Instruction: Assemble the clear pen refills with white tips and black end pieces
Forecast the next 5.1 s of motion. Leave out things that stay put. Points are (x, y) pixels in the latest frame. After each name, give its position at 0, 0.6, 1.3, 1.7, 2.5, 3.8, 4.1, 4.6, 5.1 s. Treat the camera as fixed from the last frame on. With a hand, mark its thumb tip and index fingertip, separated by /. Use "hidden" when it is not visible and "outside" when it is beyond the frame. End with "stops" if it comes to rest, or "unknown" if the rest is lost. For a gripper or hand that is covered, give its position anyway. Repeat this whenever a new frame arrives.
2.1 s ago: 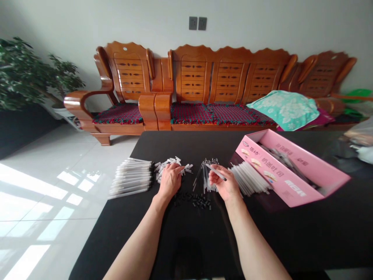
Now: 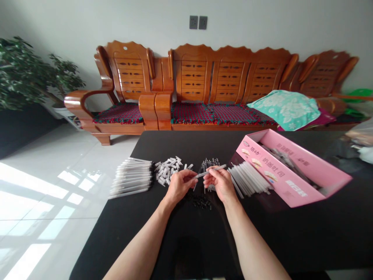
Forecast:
translucent pen barrel: (211, 171) (211, 173) (165, 160) hidden hidden hidden hidden hidden hidden
white pen cap: (197, 177) (201, 178) (154, 166) hidden hidden hidden hidden hidden hidden
left hand: (198, 180)/(198, 177) (200, 179)/(201, 183) (151, 170)/(153, 167) (118, 178)/(119, 176) (163, 164)/(165, 161) (196, 179)/(197, 181) stops
right hand: (209, 169)/(208, 170) (210, 171)/(209, 173) (218, 165)/(214, 165) (217, 165)/(214, 166) (234, 174)/(235, 177) (231, 164)/(231, 163) (233, 163)/(234, 163) (230, 164)/(232, 163) (229, 164)/(231, 164)

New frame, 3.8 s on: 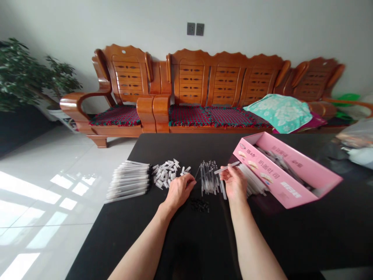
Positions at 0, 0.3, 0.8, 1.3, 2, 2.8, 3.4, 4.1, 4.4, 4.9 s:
translucent pen barrel: (227, 167) (228, 168) (226, 167) (225, 167) (212, 172) (214, 172) (212, 172) stops
thin pen refill: (197, 174) (198, 174) (198, 173) (197, 172) (202, 181) hidden hidden hidden hidden hidden
small black end piece: hidden hidden hidden hidden hidden (190, 181) (194, 181) stops
left hand: (194, 182)/(195, 183) (195, 183)/(196, 184) (196, 184)/(198, 185) (196, 184)/(197, 185) (195, 180)/(197, 172) (193, 181)/(192, 180) (197, 180)/(194, 180) (199, 180)/(195, 180) (200, 181)/(196, 181) (198, 177)/(196, 186)
right hand: (228, 167)/(228, 166) (230, 166)/(230, 165) (227, 166)/(228, 166) (226, 167)/(228, 166) (214, 170)/(214, 170) (216, 170)/(217, 170) (214, 170)/(215, 170) (211, 171)/(214, 171) stops

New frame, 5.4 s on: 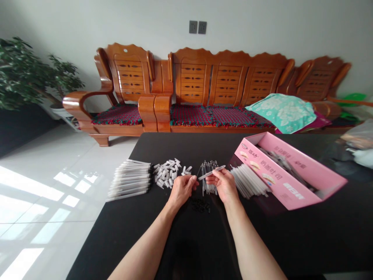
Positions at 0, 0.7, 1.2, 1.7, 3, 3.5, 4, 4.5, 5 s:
translucent pen barrel: (212, 173) (212, 173) (212, 173) (211, 173) (215, 171) (214, 171) (211, 173) (211, 175) (162, 157)
white pen cap: hidden hidden hidden hidden (192, 175) (195, 180) (199, 179) (202, 179) (151, 164)
left hand: (197, 176)/(198, 186) (200, 179)/(197, 176) (199, 179)/(197, 181) (200, 183)/(198, 181) (192, 175)/(193, 176) (196, 180)/(197, 180) (198, 181)/(200, 182) (200, 181)/(202, 185) (149, 167)/(152, 165)

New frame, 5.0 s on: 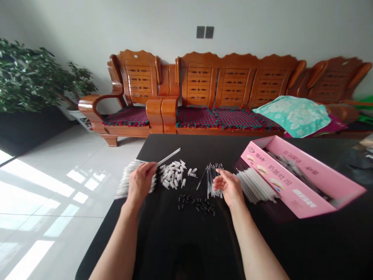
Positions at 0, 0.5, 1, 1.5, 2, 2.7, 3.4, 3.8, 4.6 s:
translucent pen barrel: hidden hidden hidden (237, 182) (227, 175) (237, 170) (234, 171) (217, 176) (228, 172)
thin pen refill: (202, 179) (202, 179) (202, 179) (202, 179) (201, 176) (201, 184) (201, 185) (208, 184) hidden
left hand: (156, 167)/(158, 165) (126, 176)/(130, 173) (168, 164)/(169, 158) (187, 176)/(190, 174) (193, 185)/(193, 188) (195, 187)/(195, 190) (195, 187)/(195, 190) (206, 185)/(203, 188) (206, 202)/(209, 202)
right hand: (221, 171)/(218, 170) (226, 170)/(223, 169) (245, 176)/(244, 176) (236, 177)/(237, 182) (228, 171)/(227, 171) (239, 168)/(239, 168) (235, 169)/(234, 167) (217, 175)/(215, 175) (227, 170)/(227, 171)

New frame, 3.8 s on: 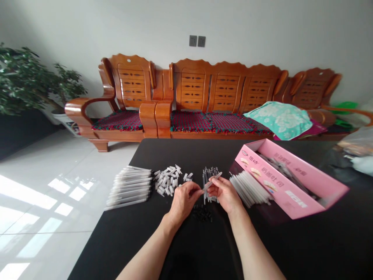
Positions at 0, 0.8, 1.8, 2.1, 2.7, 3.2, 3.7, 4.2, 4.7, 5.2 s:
translucent pen barrel: (213, 180) (223, 176) (212, 180) stops
left hand: (202, 191)/(200, 193) (203, 208)/(205, 208) (200, 188)/(197, 189) (200, 188)/(197, 189) (201, 190)/(197, 187) (201, 190)/(197, 188) (199, 187)/(197, 189) (197, 185)/(197, 193) (199, 188)/(196, 194) (195, 186)/(195, 189)
right hand: (213, 179)/(211, 179) (223, 174)/(222, 174) (213, 178)/(211, 178) (212, 178)/(210, 178) stops

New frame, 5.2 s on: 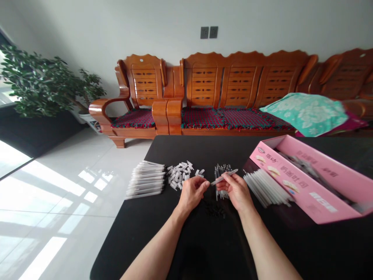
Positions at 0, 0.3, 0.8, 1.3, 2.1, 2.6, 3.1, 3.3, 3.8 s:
translucent pen barrel: (224, 177) (225, 180) (225, 181) (228, 176) (222, 178) (222, 179) (226, 180) (225, 181) (188, 168)
white pen cap: hidden hidden (192, 182) (196, 177) (206, 180) (210, 182) (215, 184) (215, 187) (177, 170)
left hand: (208, 182)/(208, 185) (185, 172)/(187, 171) (194, 186)/(195, 182) (200, 177)/(199, 176) (204, 180)/(203, 179) (208, 184)/(209, 182) (213, 186)/(213, 194) (213, 190)/(214, 195) (177, 170)/(181, 169)
right hand: (224, 175)/(223, 176) (226, 175)/(225, 165) (226, 177)/(223, 174) (229, 174)/(226, 173) (224, 176)/(222, 177) (223, 176)/(222, 177) (225, 177)/(225, 179) (224, 178)/(225, 180) (233, 171)/(227, 171)

